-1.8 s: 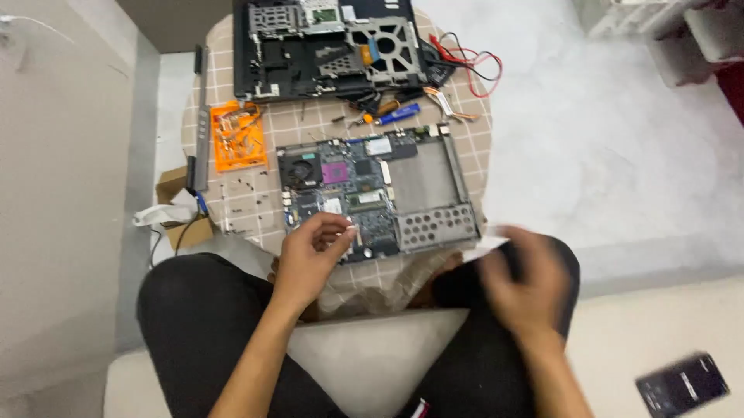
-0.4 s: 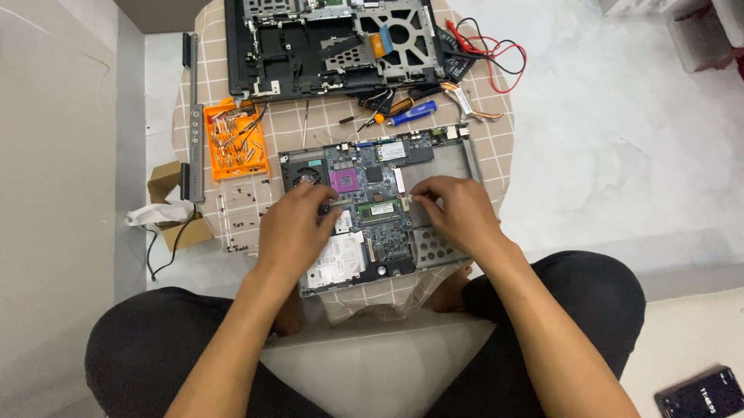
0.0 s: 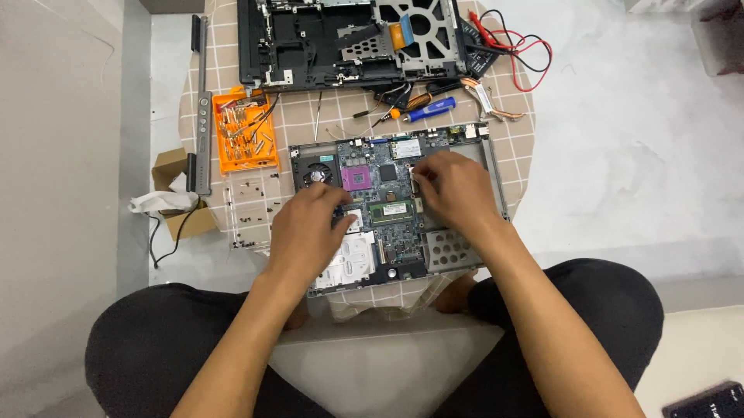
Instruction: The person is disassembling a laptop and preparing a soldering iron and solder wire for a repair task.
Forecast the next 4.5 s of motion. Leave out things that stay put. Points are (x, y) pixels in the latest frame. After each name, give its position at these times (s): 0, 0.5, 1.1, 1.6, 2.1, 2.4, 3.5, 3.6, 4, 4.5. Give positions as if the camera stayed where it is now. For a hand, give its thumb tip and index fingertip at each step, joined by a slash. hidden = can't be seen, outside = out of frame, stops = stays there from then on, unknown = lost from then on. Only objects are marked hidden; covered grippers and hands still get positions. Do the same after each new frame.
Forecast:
small white tissue wad: (413, 170) (422, 204) (435, 223) (445, 239) (445, 239) (413, 253) (412, 272) (422, 265) (465, 232) (460, 225)
left hand: (347, 220)/(348, 203) (375, 230)/(375, 205) (377, 226)/(379, 207) (350, 220)/(353, 202) (341, 233)/(345, 213) (341, 232)/(345, 213) (366, 289)/(370, 270) (365, 289)/(371, 270) (408, 278)/(408, 264) (411, 266)/(411, 262)
right hand: (419, 178)/(417, 173) (430, 205)/(426, 200) (435, 201)/(431, 197) (455, 242)/(448, 238) (456, 243)/(451, 239) (423, 256)/(417, 251) (416, 271)/(416, 269) (415, 264)/(415, 262) (472, 233)/(471, 230) (467, 223)/(465, 222)

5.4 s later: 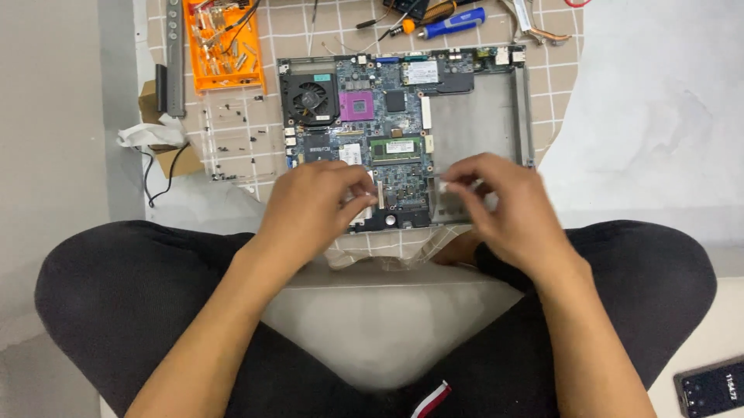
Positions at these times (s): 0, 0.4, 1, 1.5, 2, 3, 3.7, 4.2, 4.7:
black laptop speaker module: (392, 219) (392, 219) (392, 219) (392, 219) (392, 219) (395, 220) (395, 220) (395, 220) (376, 222)
small white tissue wad: (443, 186) (393, 215) (392, 218) (391, 220) (394, 219) hidden hidden hidden hidden
left hand: (364, 200)/(369, 194) (349, 240)/(350, 223) (358, 238)/(357, 221) (356, 238)/(356, 223) (356, 239)/(356, 223) (359, 230)/(355, 222) (357, 230)/(355, 220) (356, 234)/(354, 219) (323, 243)/(330, 235)
right hand: (452, 187)/(443, 176) (399, 214)/(396, 212) (393, 217)/(393, 219) (399, 217)/(399, 215) (400, 219)/(395, 216) (420, 229)/(416, 211) (391, 194)/(391, 188) (392, 188)/(392, 188) (382, 225)/(378, 218)

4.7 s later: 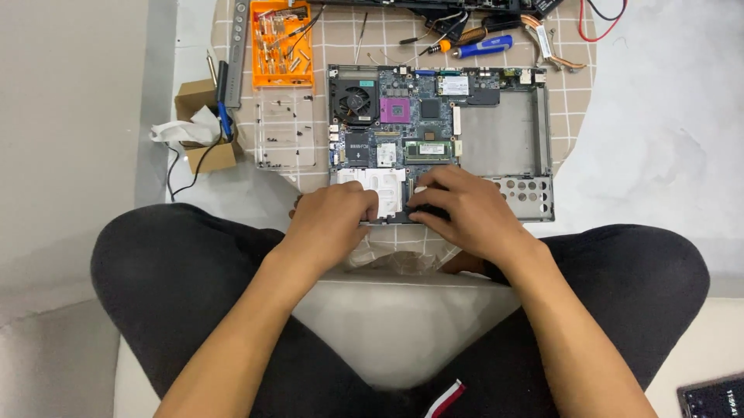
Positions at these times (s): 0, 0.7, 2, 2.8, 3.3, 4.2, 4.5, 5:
black laptop speaker module: (402, 217) (398, 221) (408, 205) (414, 168) (429, 169) (421, 161) (423, 166) (427, 166)
left hand: (360, 227)/(367, 220) (359, 227)/(363, 226) (361, 231)/(365, 225) (413, 181)/(418, 158) (403, 175)/(405, 163) (398, 174)/(397, 157) (406, 181)/(404, 164) (407, 179)/(406, 161)
right hand: (417, 213)/(414, 207) (415, 226)/(411, 202) (416, 208)/(415, 198) (429, 169)/(425, 165) (463, 176)/(462, 172) (425, 192)/(424, 188) stops

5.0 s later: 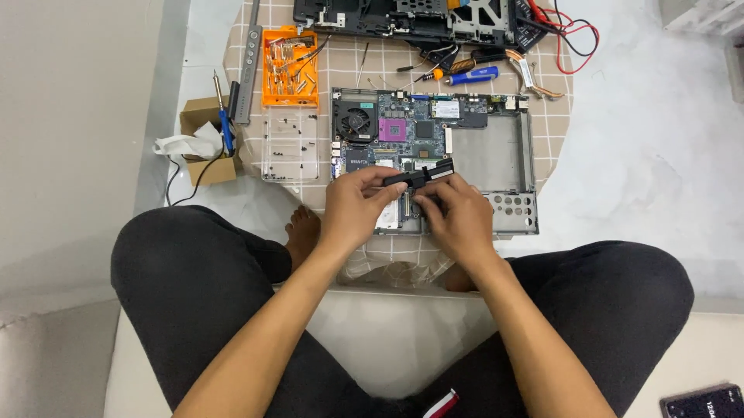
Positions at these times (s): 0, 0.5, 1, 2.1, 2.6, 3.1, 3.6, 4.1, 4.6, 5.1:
black laptop speaker module: (418, 176) (416, 167) (417, 186) (424, 182) (423, 132) (445, 57) (426, 105) (448, 72) outside outside
left hand: (400, 189)/(400, 173) (403, 177)/(399, 163) (404, 201)/(396, 184) (408, 195)/(405, 180) (406, 151)/(404, 142) (429, 66)/(426, 58) (402, 106)/(410, 96) (427, 56)/(416, 22) outside (393, 10)/outside
right hand: (417, 197)/(419, 195) (421, 199)/(418, 193) (424, 201)/(427, 198) (425, 196)/(432, 193) (459, 163)/(451, 154) (461, 107)/(456, 101) (470, 89)/(464, 81) (483, 71)/(480, 67) (530, 31)/(520, 25) (531, 42)/(520, 33)

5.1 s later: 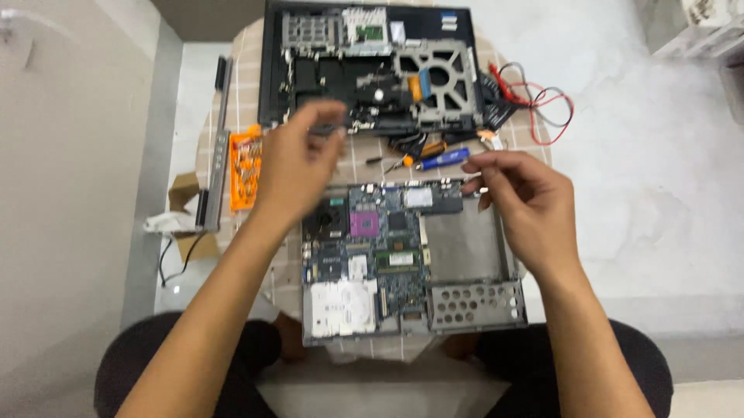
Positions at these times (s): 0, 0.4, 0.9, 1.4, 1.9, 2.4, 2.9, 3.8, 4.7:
left hand: (343, 137)/(347, 110) (356, 341)/(365, 310) (372, 345)/(377, 328) (372, 346)/(375, 329) (372, 349)/(370, 322) (366, 351)/(367, 323) (366, 352)/(365, 324) (361, 356)/(365, 333) (345, 346)/(347, 319)
right hand: (484, 168)/(472, 159) (429, 302)/(424, 291) (427, 337)/(427, 343) (421, 335)/(419, 339) (417, 331)/(417, 336) (393, 326)/(393, 328) (392, 328)/(399, 330) (397, 331)/(399, 331) (403, 332)/(402, 328)

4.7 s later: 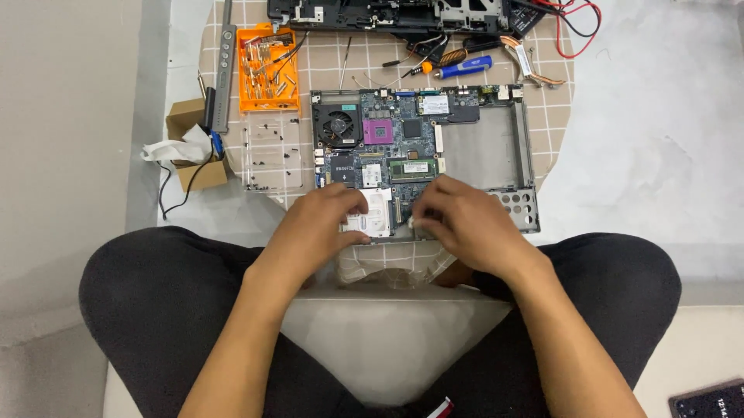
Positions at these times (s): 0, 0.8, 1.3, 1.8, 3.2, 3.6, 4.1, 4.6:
long gray hinge cover strip: (224, 52) (224, 52) (224, 52) (224, 52) (224, 52) (216, 28) (224, 44) (227, 45)
small white tissue wad: (410, 222) (409, 202) (423, 195) (433, 184) (413, 196) stops
left hand: (360, 239)/(362, 213) (356, 240)/(367, 201) (353, 242)/(361, 206) (357, 241)/(362, 189) (216, 109)/(216, 95) (203, 105)/(207, 89) (212, 108)/(199, 95) (215, 109)/(214, 97)
right hand: (419, 223)/(418, 221) (414, 208)/(413, 200) (428, 201)/(424, 191) (439, 192)/(438, 183) (425, 199)/(419, 193) (423, 203)/(416, 198) stops

